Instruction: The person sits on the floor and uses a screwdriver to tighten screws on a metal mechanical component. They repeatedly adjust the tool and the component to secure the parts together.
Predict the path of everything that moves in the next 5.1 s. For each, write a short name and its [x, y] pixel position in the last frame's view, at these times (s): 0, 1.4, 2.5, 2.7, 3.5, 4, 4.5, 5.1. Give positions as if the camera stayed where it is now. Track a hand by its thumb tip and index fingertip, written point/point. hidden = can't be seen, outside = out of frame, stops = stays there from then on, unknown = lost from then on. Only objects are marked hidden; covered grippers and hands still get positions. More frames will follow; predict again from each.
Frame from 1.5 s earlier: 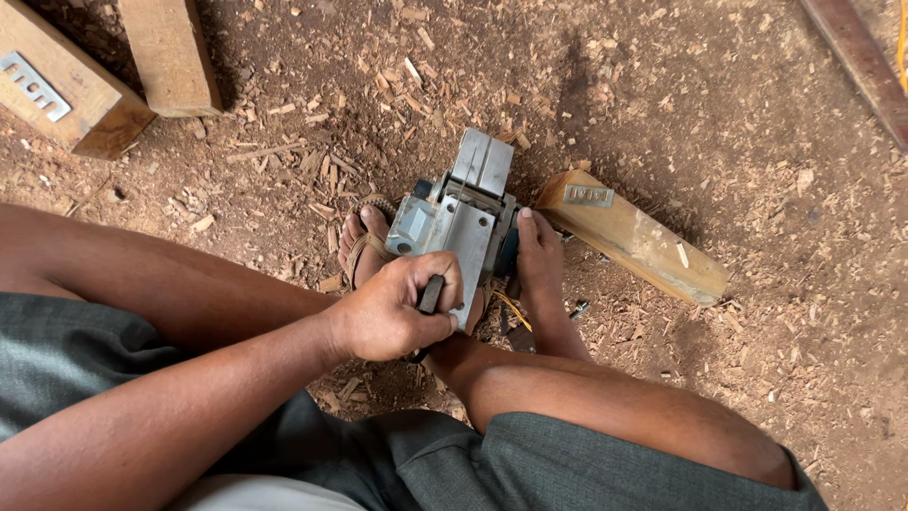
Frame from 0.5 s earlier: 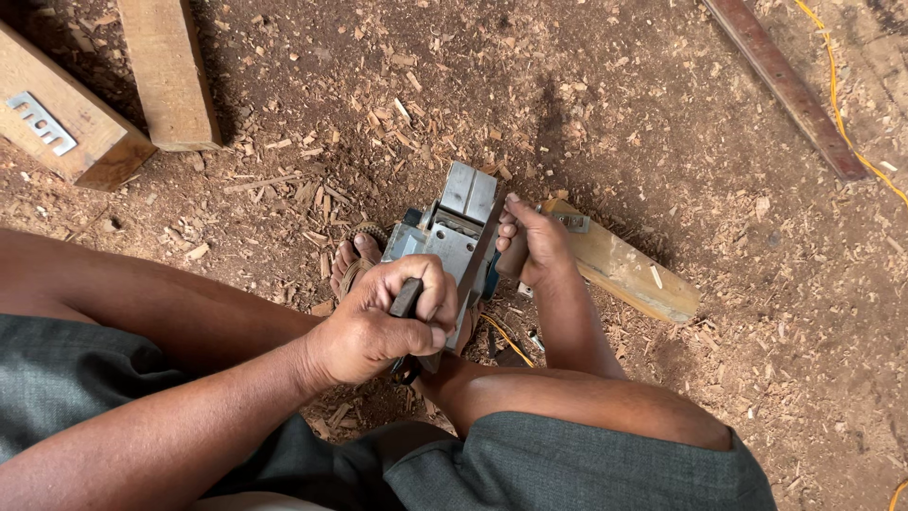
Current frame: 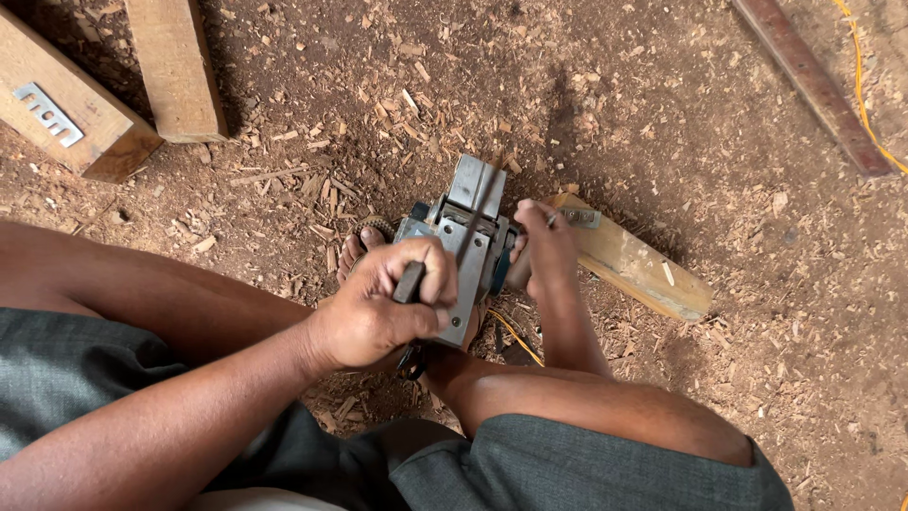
metal try square with dark handle: [417, 277] [437, 294] [437, 297] [439, 297] [467, 313] [468, 310] [469, 308] [340, 170]
wooden-handled screwdriver: [522, 264] [509, 298] [508, 298] [509, 298] hidden hidden hidden [517, 282]
left hand: [441, 324]/[416, 299] [451, 334]/[444, 316] [452, 336]/[445, 317] [452, 336]/[447, 317] [481, 349]/[475, 332] [481, 348]/[475, 331] [481, 345]/[474, 327] [401, 225]/[420, 198]
right hand: [524, 206]/[522, 203] [512, 235]/[509, 233] [511, 238]/[508, 233] [513, 235]/[509, 236] [514, 229]/[507, 235] [511, 231]/[505, 233] [509, 237]/[505, 231] [525, 244]/[512, 246]

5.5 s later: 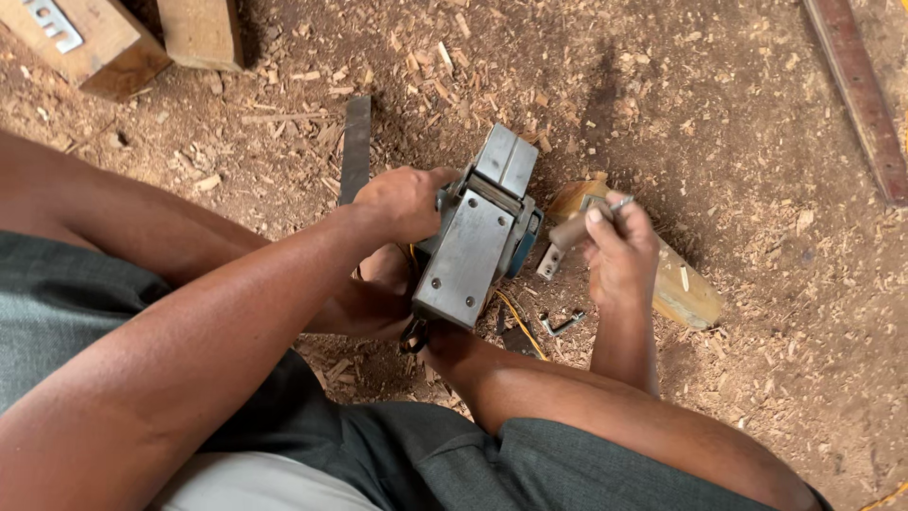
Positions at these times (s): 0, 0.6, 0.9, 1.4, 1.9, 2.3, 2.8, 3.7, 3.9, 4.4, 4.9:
metal try square with dark handle: [355, 156] [355, 156] [355, 156] [355, 156] [355, 156] [368, 127] [472, 285] [478, 281] [470, 277] [470, 275] [456, 250]
wooden-handled screwdriver: [585, 224] [543, 180] [541, 181] [541, 183] [549, 177] [559, 234] [545, 215] [540, 216] [575, 211] [566, 222] [538, 252]
electric hand planer: [478, 229] [476, 225] [477, 226] [477, 226] [476, 226] [471, 232] [483, 218] [489, 215] stops
left hand: [438, 213]/[452, 175] [442, 212]/[464, 177] [441, 213]/[465, 178] [437, 214]/[465, 181] [440, 215]/[464, 181] [424, 191]/[439, 166] [476, 326]/[476, 308] [489, 319]/[483, 301] [485, 311]/[481, 293] [485, 327]/[483, 298] [464, 291]/[466, 272]
right hand: [593, 213]/[601, 196] [538, 178]/[555, 154] [535, 180]/[553, 155] [535, 181]/[554, 154] [541, 176]/[561, 153] [558, 214]/[556, 210] [530, 205]/[523, 206] [527, 206]/[520, 207] [559, 197]/[550, 205] [586, 173]/[574, 178] [540, 207]/[540, 209]

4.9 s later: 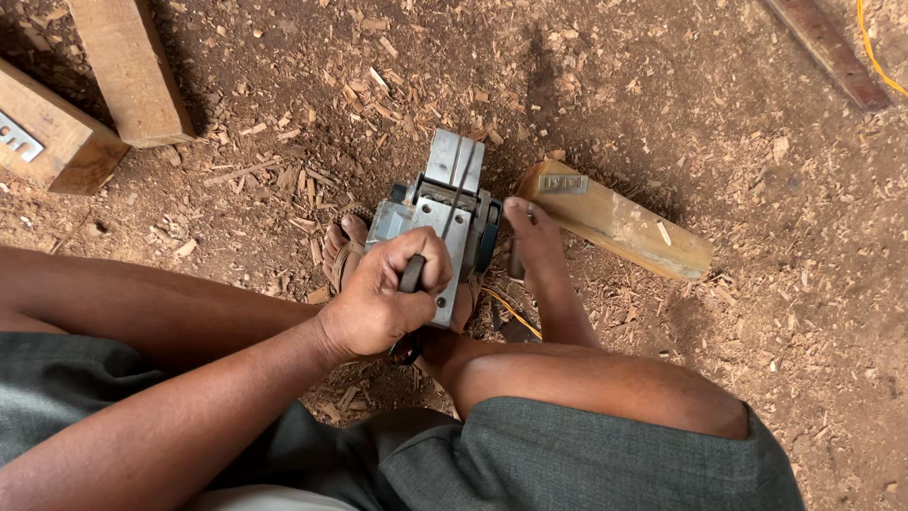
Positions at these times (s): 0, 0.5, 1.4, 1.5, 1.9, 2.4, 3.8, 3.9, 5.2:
metal try square with dark handle: [417, 267] [443, 282] [449, 283] [449, 284] [453, 283] [455, 283] [405, 268] stops
wooden-handled screwdriver: [519, 250] [504, 263] [500, 259] [500, 260] hidden hidden [498, 263] stops
left hand: [427, 305]/[419, 286] [467, 315]/[452, 298] [473, 311]/[458, 299] [472, 312]/[460, 299] [473, 314]/[463, 299] [472, 312]/[464, 299] [422, 302]/[413, 285] stops
right hand: [509, 207]/[514, 208] [499, 207]/[493, 210] stops

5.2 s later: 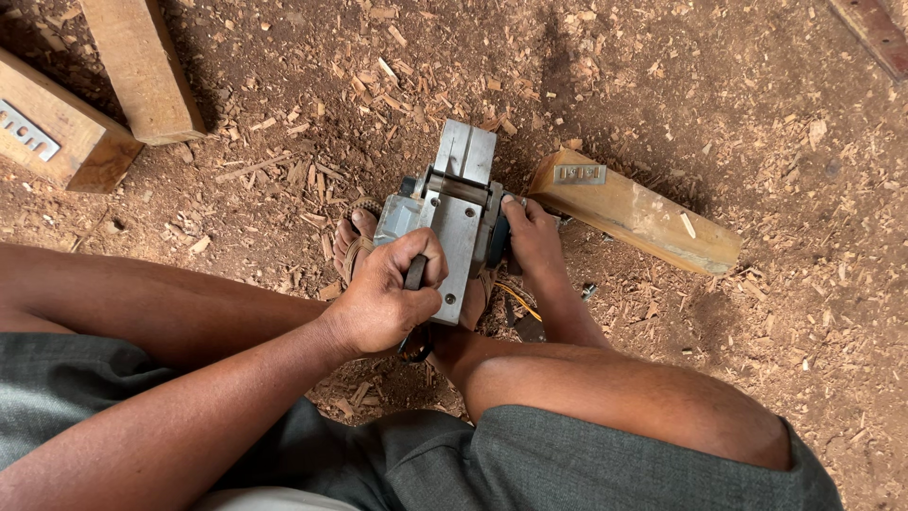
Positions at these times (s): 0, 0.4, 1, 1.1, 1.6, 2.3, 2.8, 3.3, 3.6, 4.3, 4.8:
metal try square with dark handle: [418, 264] [419, 266] [420, 266] [420, 265] [418, 266] [456, 285] [457, 282] [440, 258] [313, 174] [325, 179] [325, 179]
wooden-handled screwdriver: [515, 257] [516, 255] [516, 254] [515, 254] [516, 254] hidden hidden hidden [551, 221] [542, 196] [521, 161]
left hand: [435, 299]/[427, 282] [437, 299]/[428, 284] [439, 300]/[431, 282] [439, 300]/[431, 283] [438, 298]/[428, 283] [476, 312]/[462, 300] [479, 309]/[464, 299] [459, 278]/[453, 267] [402, 209]/[410, 173] [404, 228]/[436, 183] [412, 225]/[441, 176]
right hand: [507, 200]/[509, 200] [509, 200]/[503, 197] [508, 197]/[510, 203] [508, 197]/[501, 201] [506, 190]/[523, 198] [509, 192]/[520, 199] [508, 197]/[503, 201] [509, 202]/[503, 201] [547, 204]/[551, 191] [542, 182]/[551, 164] [518, 155]/[530, 124]

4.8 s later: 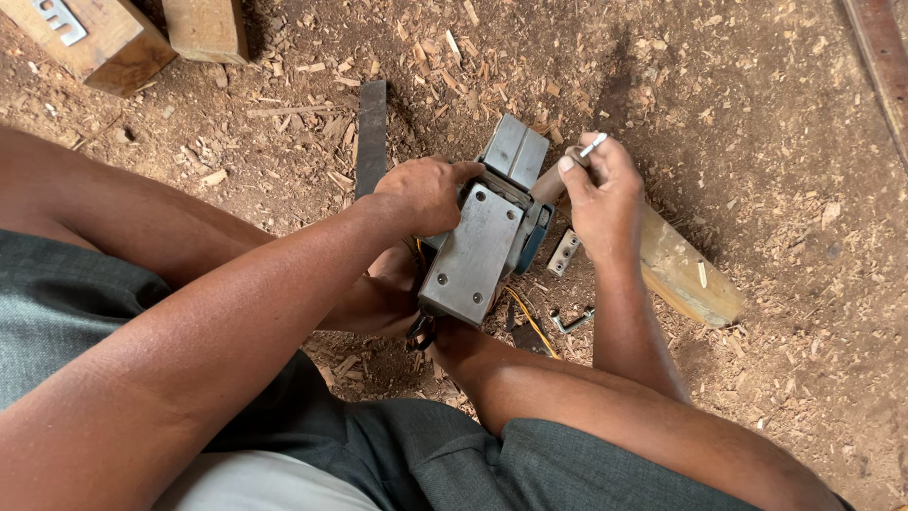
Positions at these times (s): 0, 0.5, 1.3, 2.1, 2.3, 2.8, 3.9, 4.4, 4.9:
metal try square with dark handle: [370, 142] [370, 142] [370, 142] [370, 142] [370, 142] [370, 142] [499, 276] stops
wooden-handled screwdriver: [565, 170] [546, 166] [549, 166] [544, 171] [557, 163] [590, 194] [553, 210] stops
left hand: [442, 208]/[479, 166] [443, 206]/[480, 167] [443, 207]/[478, 167] [442, 207]/[477, 167] [439, 207]/[477, 170] [427, 202]/[470, 153] [504, 310]/[499, 294] stops
right hand: [565, 164]/[582, 137] [541, 158]/[556, 130] [548, 156]/[560, 133] [544, 158]/[556, 138] [560, 149]/[574, 129] [604, 168]/[600, 151] [542, 203]/[532, 205] stops

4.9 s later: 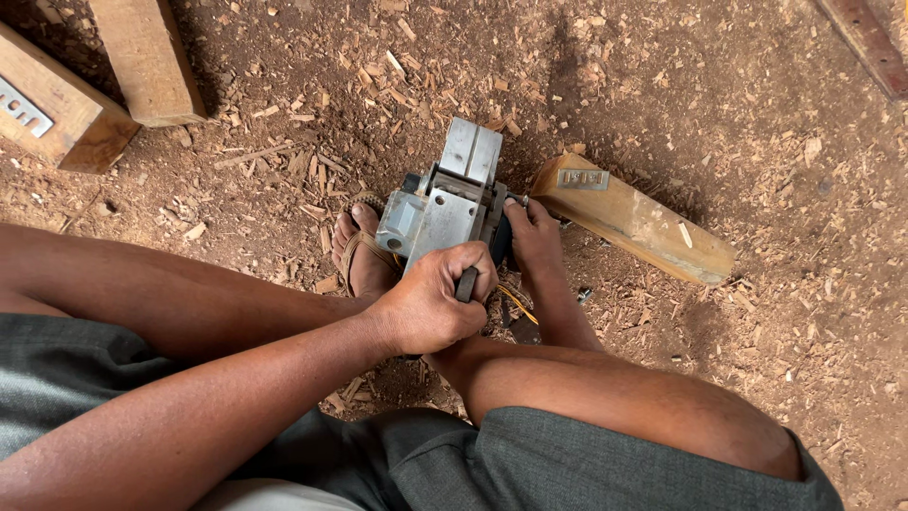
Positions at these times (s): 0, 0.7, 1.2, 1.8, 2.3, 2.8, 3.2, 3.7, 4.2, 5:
metal try square with dark handle: [468, 278] [470, 279] [431, 271] [432, 270] [433, 271] [432, 271] [340, 159] [326, 179] stops
wooden-handled screwdriver: [525, 203] [527, 201] [524, 202] [524, 204] [526, 201] [522, 204] [524, 212] [532, 182] [467, 159] [465, 163]
left hand: [477, 311]/[470, 298] [479, 314]/[473, 299] [443, 309]/[434, 293] [444, 308]/[434, 292] [444, 307]/[434, 292] [443, 308]/[433, 293] [401, 223]/[414, 206] [415, 233]/[433, 184] stops
right hand: [510, 202]/[504, 205] [512, 200]/[505, 206] [509, 198]/[506, 200] [509, 206]/[507, 200] [510, 198]/[510, 201] [508, 203]/[504, 205] [511, 210]/[511, 207] [531, 163]/[537, 144] [461, 146]/[470, 124] [459, 148]/[469, 125]

